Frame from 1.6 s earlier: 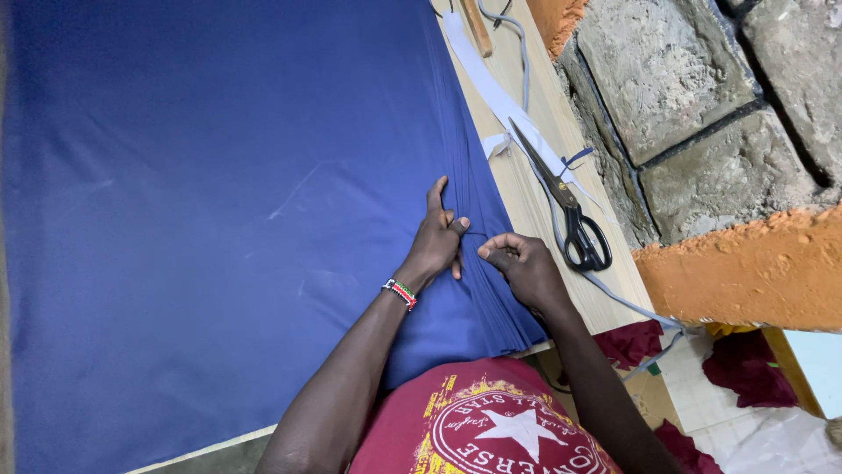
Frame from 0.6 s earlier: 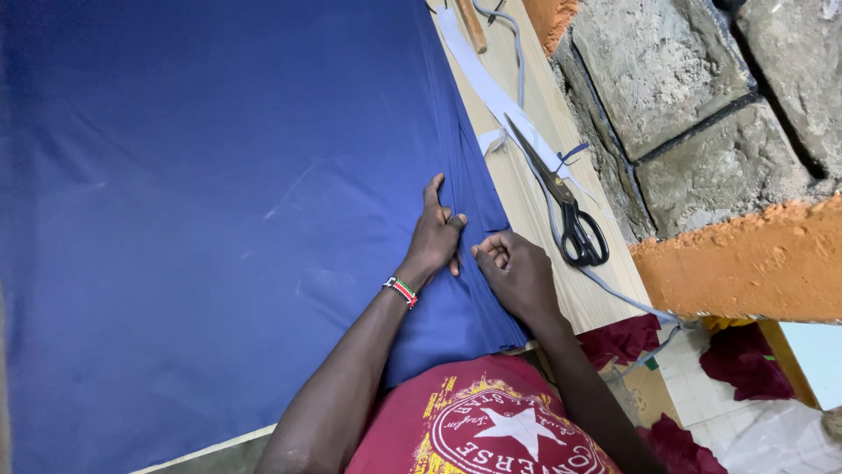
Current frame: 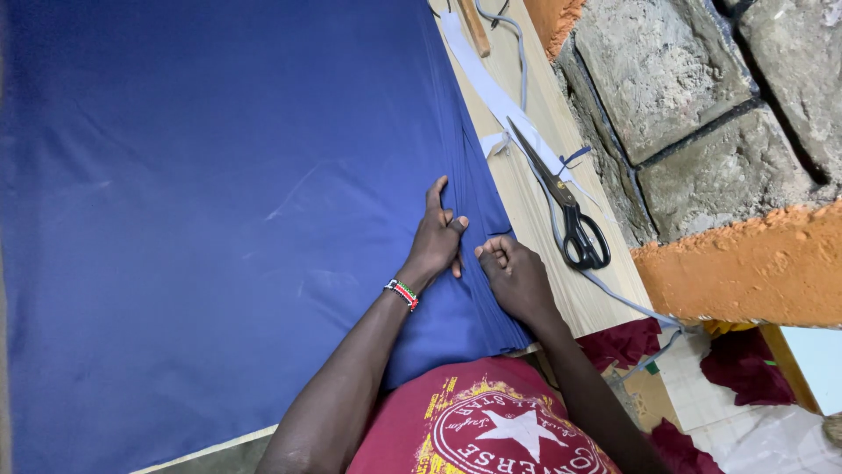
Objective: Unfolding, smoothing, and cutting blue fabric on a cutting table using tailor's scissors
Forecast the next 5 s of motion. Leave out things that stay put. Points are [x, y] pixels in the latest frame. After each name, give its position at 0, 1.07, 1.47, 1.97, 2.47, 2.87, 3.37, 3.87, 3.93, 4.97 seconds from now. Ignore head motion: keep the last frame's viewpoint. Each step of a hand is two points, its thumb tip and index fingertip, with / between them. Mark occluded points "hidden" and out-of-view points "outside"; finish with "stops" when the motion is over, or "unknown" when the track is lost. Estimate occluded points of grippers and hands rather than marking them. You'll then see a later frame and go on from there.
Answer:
left hand: [463, 220]/[449, 183] [464, 222]/[445, 182] [459, 221]/[446, 184] [461, 225]/[445, 184] [459, 222]/[446, 184] [458, 223]/[445, 183] [458, 223]/[446, 184] [455, 218]/[446, 183] [455, 219]/[446, 184] [473, 223]/[473, 211]
right hand: [480, 250]/[481, 256] [477, 258]/[480, 260] [492, 253]/[492, 261] [481, 256]/[494, 253] [485, 255]/[488, 260] [512, 254]/[518, 260] [477, 266]/[486, 268] [491, 261]/[496, 265] [494, 261]/[498, 265] [576, 249]/[586, 250]

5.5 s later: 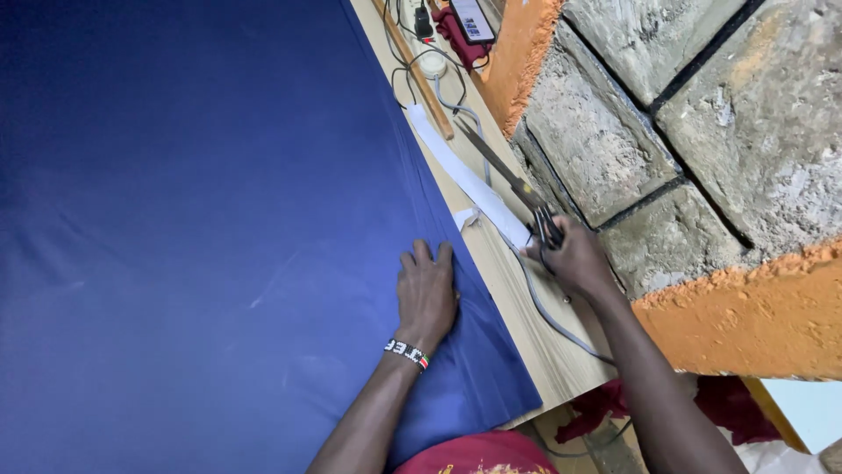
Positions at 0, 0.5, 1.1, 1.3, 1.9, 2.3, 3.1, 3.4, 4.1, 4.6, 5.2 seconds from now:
black-handled tailor's scissors: [529, 198] [525, 205] [523, 273] [522, 270] [516, 282] [546, 217] [442, 133] [495, 123] [553, 202] [503, 287] [479, 280]
long white strip: [468, 182] [485, 209] [502, 266] [500, 268] [494, 289] [498, 265] [498, 250] [493, 250] [511, 255] stops
left hand: [454, 296]/[445, 254] [455, 300]/[478, 216] [490, 258]/[525, 248] [498, 266]/[523, 258] [484, 265]/[490, 273] [483, 261]/[510, 243] [476, 252]/[483, 241] [467, 244]/[494, 215] [466, 296]/[461, 203] [465, 263]/[459, 208] [470, 250]/[457, 202]
right hand: [523, 254]/[542, 244] [514, 258]/[528, 255] [503, 327]/[517, 327] [506, 324]/[522, 320] [502, 338]/[515, 334] [526, 260]/[544, 266] [461, 172]/[463, 164] [481, 183]/[500, 171] [548, 258]/[590, 256] [561, 291]/[533, 341] [538, 274]/[512, 331]

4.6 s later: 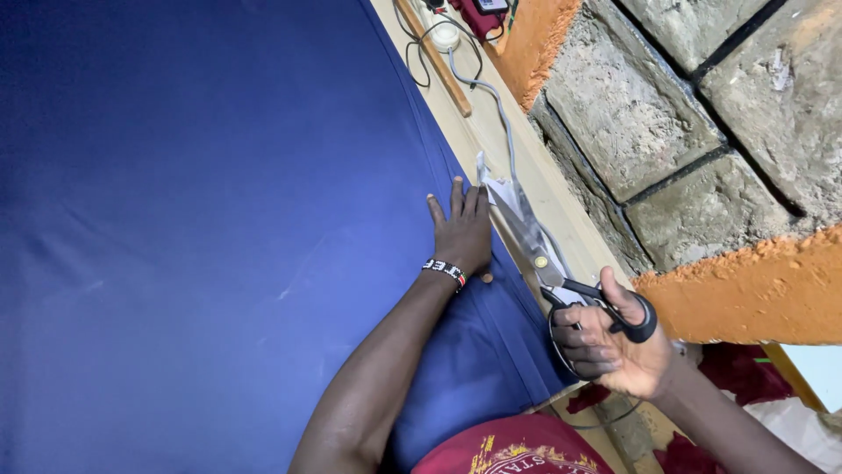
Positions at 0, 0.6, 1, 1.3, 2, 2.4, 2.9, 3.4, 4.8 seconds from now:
black-handled tailor's scissors: [545, 266] [519, 261] [514, 242] [503, 231] [532, 177] [492, 134] [484, 132] stops
long white strip: [537, 237] [533, 233] [533, 233] [522, 218] [538, 241] [534, 234] [536, 233] [540, 237] [537, 241]
small white scrap: hidden hidden hidden hidden [459, 158] [459, 158] [459, 158] [457, 160] [543, 356]
left hand: [487, 242]/[479, 186] [492, 230]/[477, 180] [485, 227]/[483, 183] [474, 229]/[481, 191] [474, 238]/[482, 185] [471, 235]/[479, 184] [470, 235]/[479, 185] [472, 244]/[477, 183] [474, 248]/[485, 195]
right hand: [602, 267]/[576, 319] [578, 251]/[555, 310] [574, 229]/[540, 278] [556, 217]/[530, 259] [520, 218]/[548, 221] [512, 170]/[525, 161] [500, 169]/[513, 151] [459, 163]/[454, 158] [557, 352]/[561, 347]

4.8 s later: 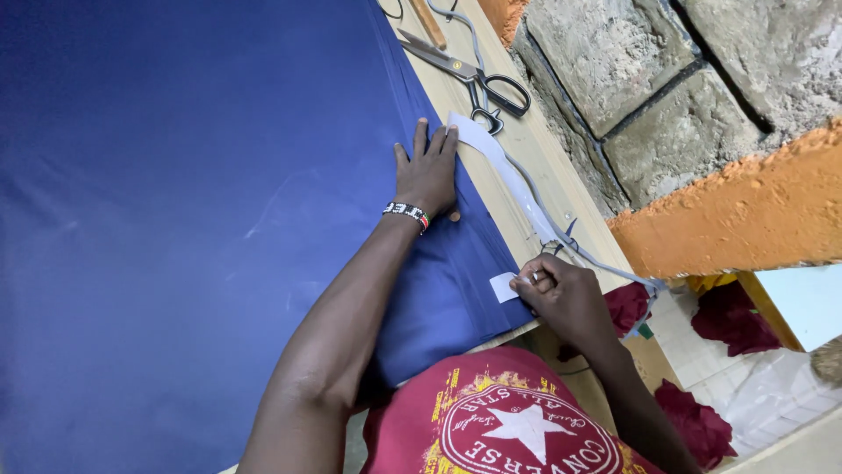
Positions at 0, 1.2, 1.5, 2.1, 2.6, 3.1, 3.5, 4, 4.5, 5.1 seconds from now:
long white strip: [510, 178] [497, 166] [497, 166] [497, 166] hidden hidden hidden hidden hidden hidden
small white scrap: [504, 287] [531, 279] [533, 277] [533, 277] hidden hidden hidden hidden hidden hidden
left hand: [443, 184]/[454, 129] [501, 260]/[496, 238] [521, 297]/[520, 279] [196, 407]/[151, 391] outside outside outside outside outside outside
right hand: [521, 284]/[524, 280] [536, 283]/[535, 273] [536, 244]/[541, 227] [451, 296]/[450, 251] [220, 381]/[222, 333] outside outside outside outside outside

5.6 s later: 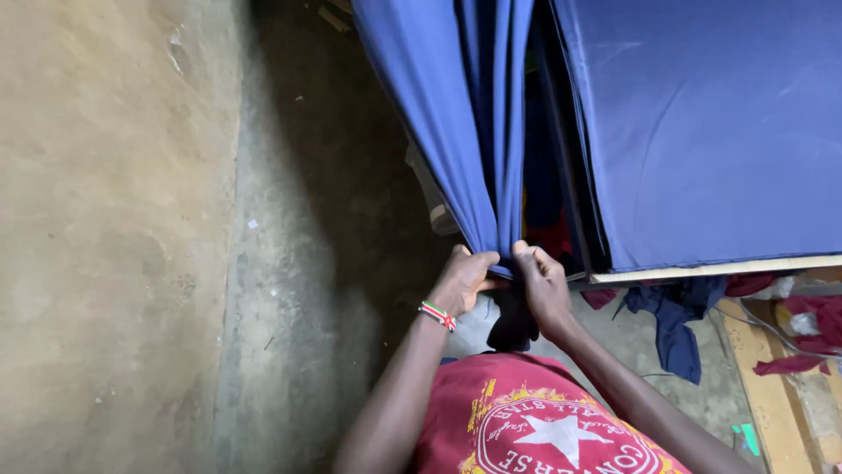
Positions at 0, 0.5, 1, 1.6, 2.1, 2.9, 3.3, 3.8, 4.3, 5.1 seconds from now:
blue fabric sheet: [467, 118] [476, 157] [485, 162] [447, 147] [470, 161] [472, 170] [474, 174] [463, 181] [462, 188] [464, 177]
left hand: [510, 259]/[492, 253] [403, 261]/[410, 251] [282, 257]/[280, 276] [434, 245]/[436, 258] [471, 212]/[468, 233] [479, 248]/[476, 257] [483, 250]/[483, 266] [476, 266]/[478, 279] [475, 277]/[477, 283] [483, 284]/[485, 282]
right hand: [506, 251]/[505, 258] [559, 227]/[547, 241] [694, 187]/[684, 232] [487, 250]/[486, 262] [485, 297]/[488, 299] [496, 265]/[503, 260] [495, 266]/[505, 260] [486, 291]/[490, 281] [481, 301]/[485, 291] [491, 301]/[493, 288]

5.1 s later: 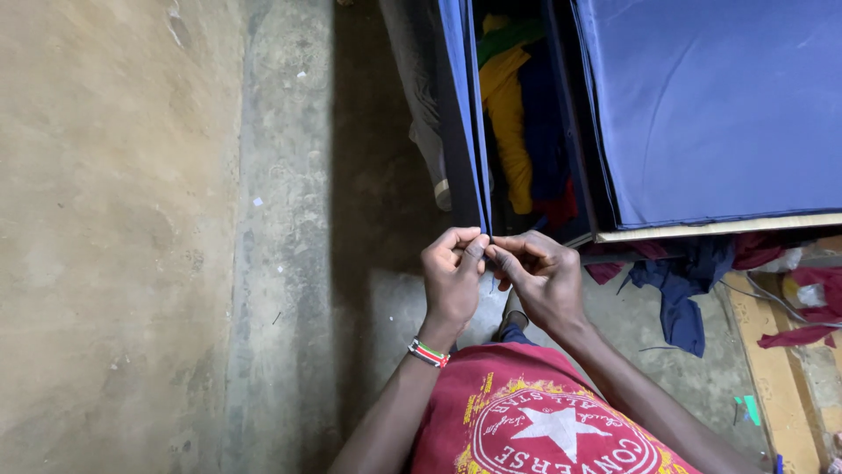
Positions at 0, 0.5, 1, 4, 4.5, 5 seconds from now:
blue fabric sheet: [464, 125] [454, 120] [453, 120] [810, 56] outside outside
left hand: [484, 236]/[486, 234] [474, 241]/[482, 247] [483, 237]/[482, 254] [494, 193]/[493, 200] [594, 151]/[599, 167] [599, 124]/[607, 141]
right hand: [492, 250]/[493, 237] [487, 253]/[484, 242] [487, 271]/[481, 270] unknown

